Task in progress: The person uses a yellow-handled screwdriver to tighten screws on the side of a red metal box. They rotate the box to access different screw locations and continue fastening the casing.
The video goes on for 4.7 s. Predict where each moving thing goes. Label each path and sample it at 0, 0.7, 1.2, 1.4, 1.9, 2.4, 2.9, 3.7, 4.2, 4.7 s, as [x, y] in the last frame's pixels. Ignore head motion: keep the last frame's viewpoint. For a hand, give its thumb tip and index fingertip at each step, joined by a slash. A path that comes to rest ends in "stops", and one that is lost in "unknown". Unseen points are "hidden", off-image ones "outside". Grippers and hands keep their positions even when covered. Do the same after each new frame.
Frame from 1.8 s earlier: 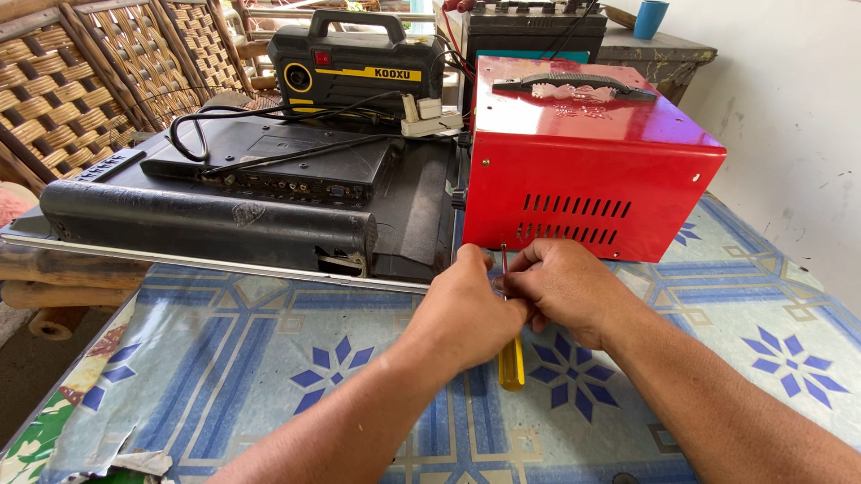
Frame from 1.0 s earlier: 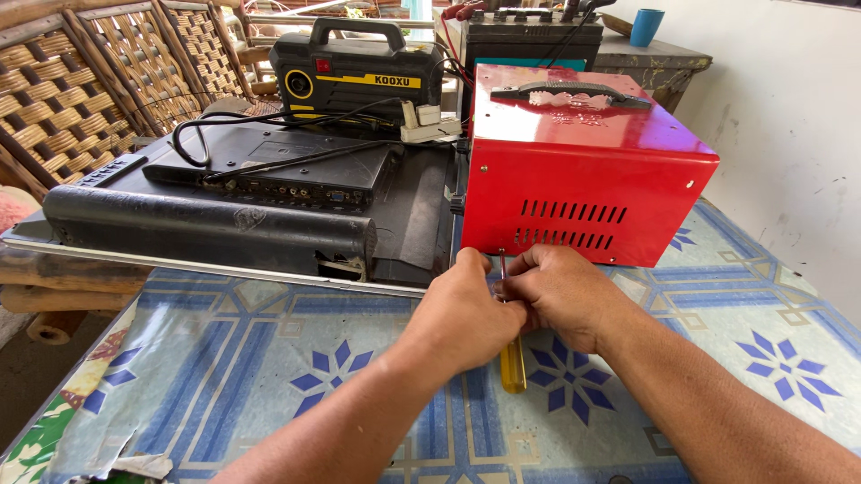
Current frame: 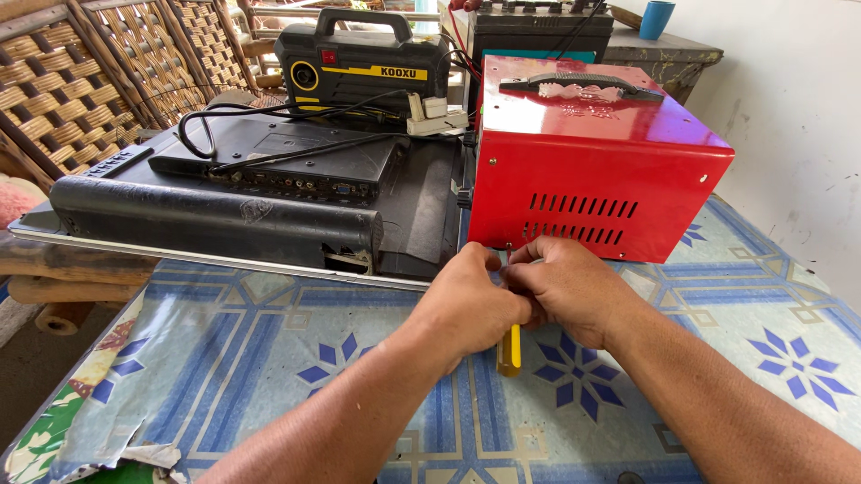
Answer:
yellow-handled screwdriver: [510, 328] [503, 325] [504, 322] [501, 321] [506, 320] [504, 328] [508, 326] [502, 309] [508, 326] [505, 327]
left hand: [533, 315]/[494, 261] [517, 302]/[486, 255] [516, 304]/[497, 274] [519, 311]/[493, 261] [520, 302]/[488, 259] [515, 316]/[492, 279] [515, 312]/[478, 268] [530, 317]/[496, 255] [532, 304]/[504, 280] [528, 310]/[507, 284]

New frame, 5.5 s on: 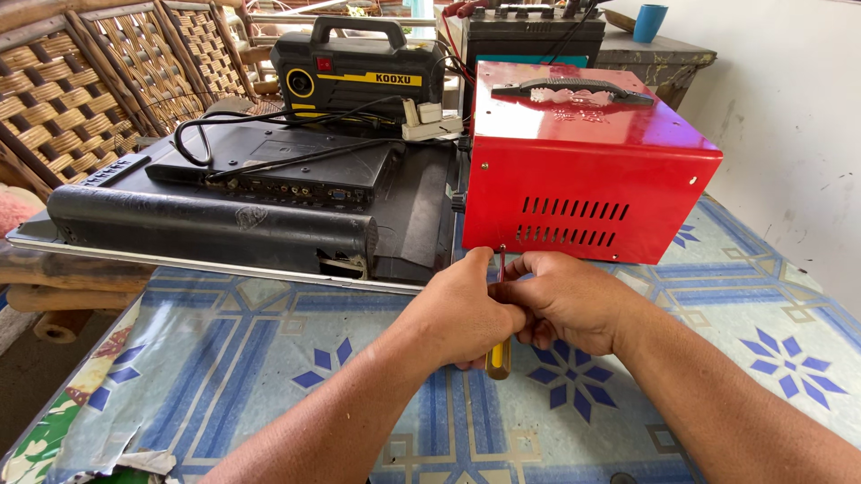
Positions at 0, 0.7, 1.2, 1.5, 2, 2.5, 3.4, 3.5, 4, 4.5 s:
yellow-handled screwdriver: [499, 329] [500, 308] [493, 299] [487, 292] [489, 280] [485, 270] [485, 274] [487, 269] [492, 271] [490, 262]
left hand: [515, 318]/[491, 283] [516, 331]/[494, 297] [497, 319]/[494, 325] [491, 310]/[498, 305] [494, 316]/[494, 305] [497, 306]/[489, 297] [491, 308]/[500, 305] [495, 310]/[490, 304] [497, 307]/[506, 315] [512, 317]/[501, 314]
right hand: [490, 286]/[495, 294] [501, 292]/[492, 292] [528, 247]/[528, 252] [573, 202]/[594, 192] [525, 225]/[567, 154] [537, 215]/[584, 144] [545, 211]/[583, 143] [546, 212]/[582, 143] [549, 207]/[583, 141] [546, 202]/[586, 141]

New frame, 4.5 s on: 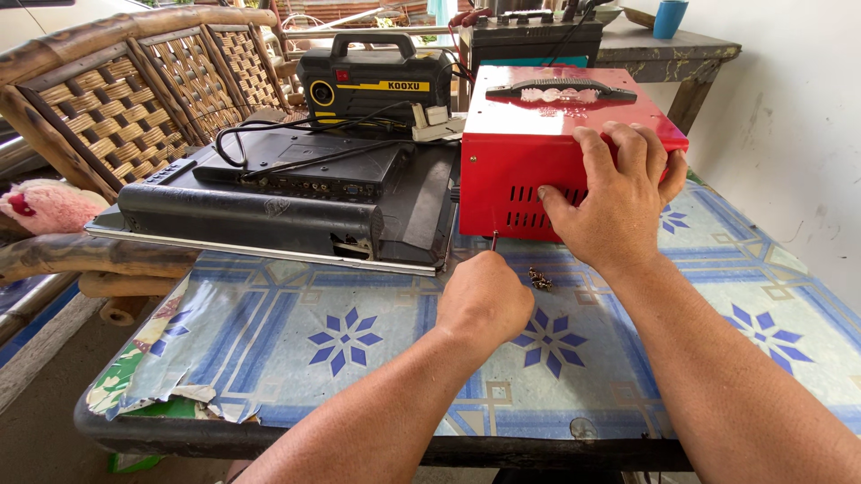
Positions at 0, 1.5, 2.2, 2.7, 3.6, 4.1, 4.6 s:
yellow-handled screwdriver: [492, 247] [504, 213] [507, 240] stops
small metal screw: hidden hidden [547, 278] [539, 280] [570, 210] stops
left hand: [513, 297]/[504, 296] [506, 223]/[513, 210] [506, 251]/[507, 244] [505, 256]/[501, 248] [493, 250]/[490, 250] stops
right hand: [545, 193]/[578, 135] [541, 252]/[541, 247] [552, 274]/[545, 274] [546, 280]/[543, 277] [585, 206]/[576, 201] stops

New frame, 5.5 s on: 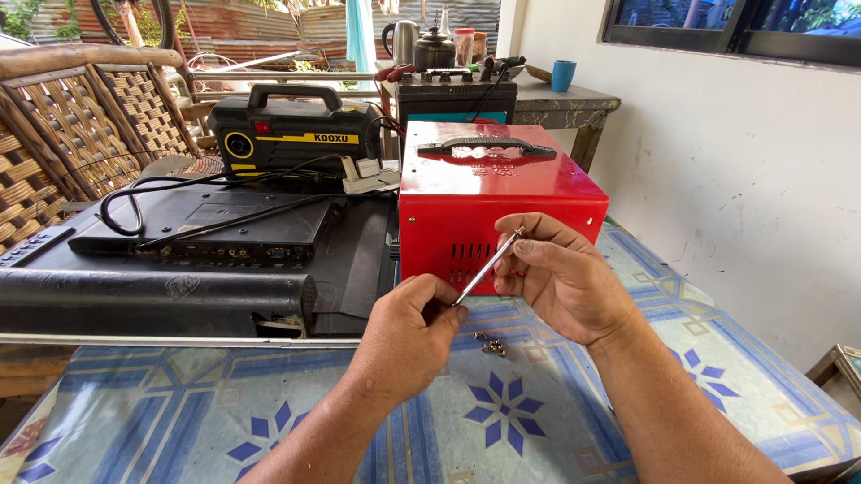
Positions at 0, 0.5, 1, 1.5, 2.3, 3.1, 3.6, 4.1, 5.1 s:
yellow-handled screwdriver: [464, 294] [535, 245] [623, 309] [629, 318] [527, 267] [410, 212] [412, 201] [413, 198] [442, 210]
small metal screw: [519, 233] [560, 178] [594, 219] [602, 222] [565, 175] [425, 121] [414, 111] [415, 109] [473, 125]
left hand: [460, 310]/[456, 311] [540, 268]/[531, 273] [565, 301]/[552, 291] [459, 210]/[426, 177] [535, 295]/[536, 267] [433, 211]/[419, 232] [430, 205]/[421, 225] [429, 197]/[419, 216] [457, 218]/[440, 220]
right hand: [522, 243]/[503, 229] [540, 234]/[517, 251] [614, 272]/[595, 290] [625, 276]/[605, 295] [585, 229]/[557, 241] [619, 203]/[610, 199] [587, 205]/[580, 198] [588, 208]/[581, 197] [590, 197]/[580, 202]

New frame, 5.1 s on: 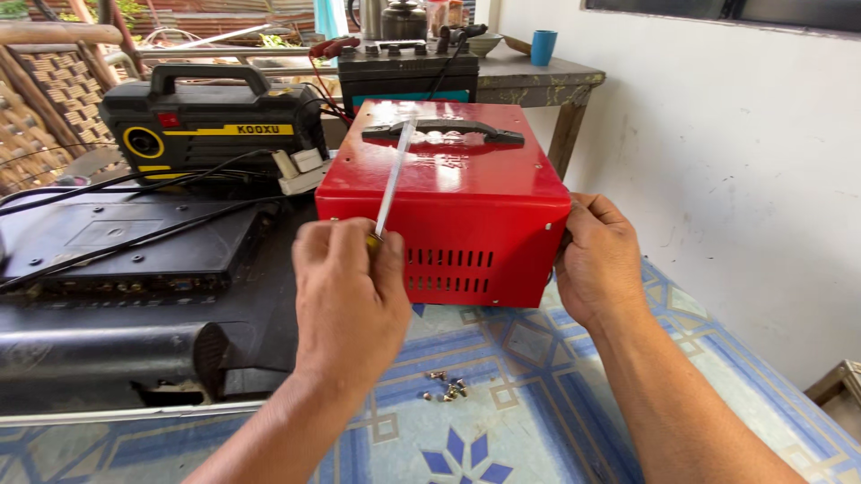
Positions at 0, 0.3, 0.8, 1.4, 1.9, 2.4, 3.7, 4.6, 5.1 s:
yellow-handled screwdriver: [379, 229] [359, 225] [352, 228] [340, 227] [324, 228] [295, 223] [394, 227] [271, 195] [273, 180]
small metal screw: [412, 118] [370, 111] [350, 131] [353, 128] [325, 130] [266, 121] [473, 135] [259, 115] [260, 94]
left hand: [398, 238]/[378, 240] [373, 234]/[361, 233] [363, 233]/[361, 243] [354, 233]/[346, 238] [338, 235]/[343, 250] [311, 221]/[322, 235] [404, 246]/[385, 220] [280, 194]/[283, 199] [284, 190]/[293, 192]
right hand: [566, 199]/[555, 206] [559, 208]/[554, 211] [559, 210]/[552, 214] [562, 208]/[553, 211] [561, 211]/[557, 212] [560, 218]/[556, 213] [558, 208]/[543, 202] [579, 204]/[575, 206] [562, 208]/[558, 211]

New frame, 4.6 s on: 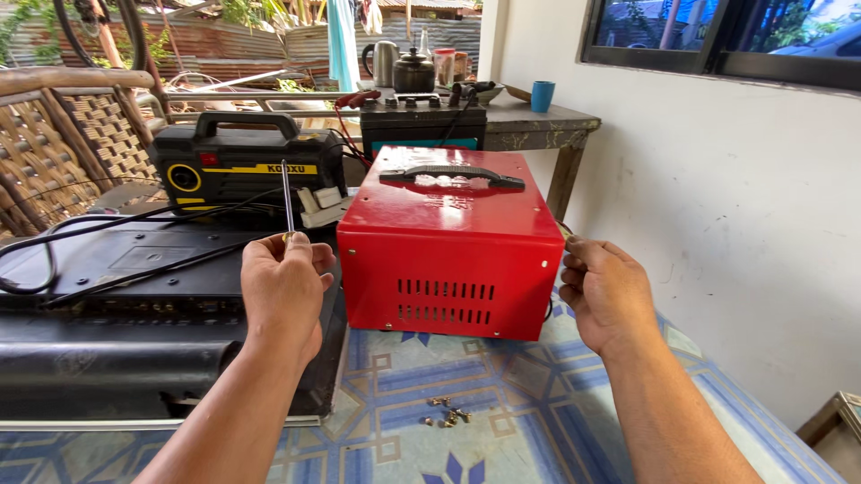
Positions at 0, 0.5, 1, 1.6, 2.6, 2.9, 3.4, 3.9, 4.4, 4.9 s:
yellow-handled screwdriver: [289, 231] [291, 218] [313, 232] [379, 256] [362, 269] [365, 260] [391, 213] [474, 144] [505, 118] [499, 134]
small metal screw: [284, 161] [285, 142] [290, 158] [410, 189] [350, 179] [355, 166] [449, 179] [530, 193] [521, 201] [534, 195]
left hand: [298, 231]/[300, 236] [301, 227]/[308, 229] [325, 239]/[328, 243] [384, 277]/[378, 265] [385, 269]/[381, 292] [387, 264]/[383, 284] [402, 237]/[372, 215] [461, 121]/[456, 110] [513, 87]/[512, 53] [499, 99]/[492, 99]
right hand: [572, 245]/[569, 246] [557, 249]/[553, 251] [548, 261]/[533, 261] [541, 309]/[535, 311] [526, 296]/[538, 305] [527, 295]/[537, 308] [533, 257]/[535, 261] [541, 251]/[535, 262] [562, 239]/[550, 262] [561, 238]/[548, 256]

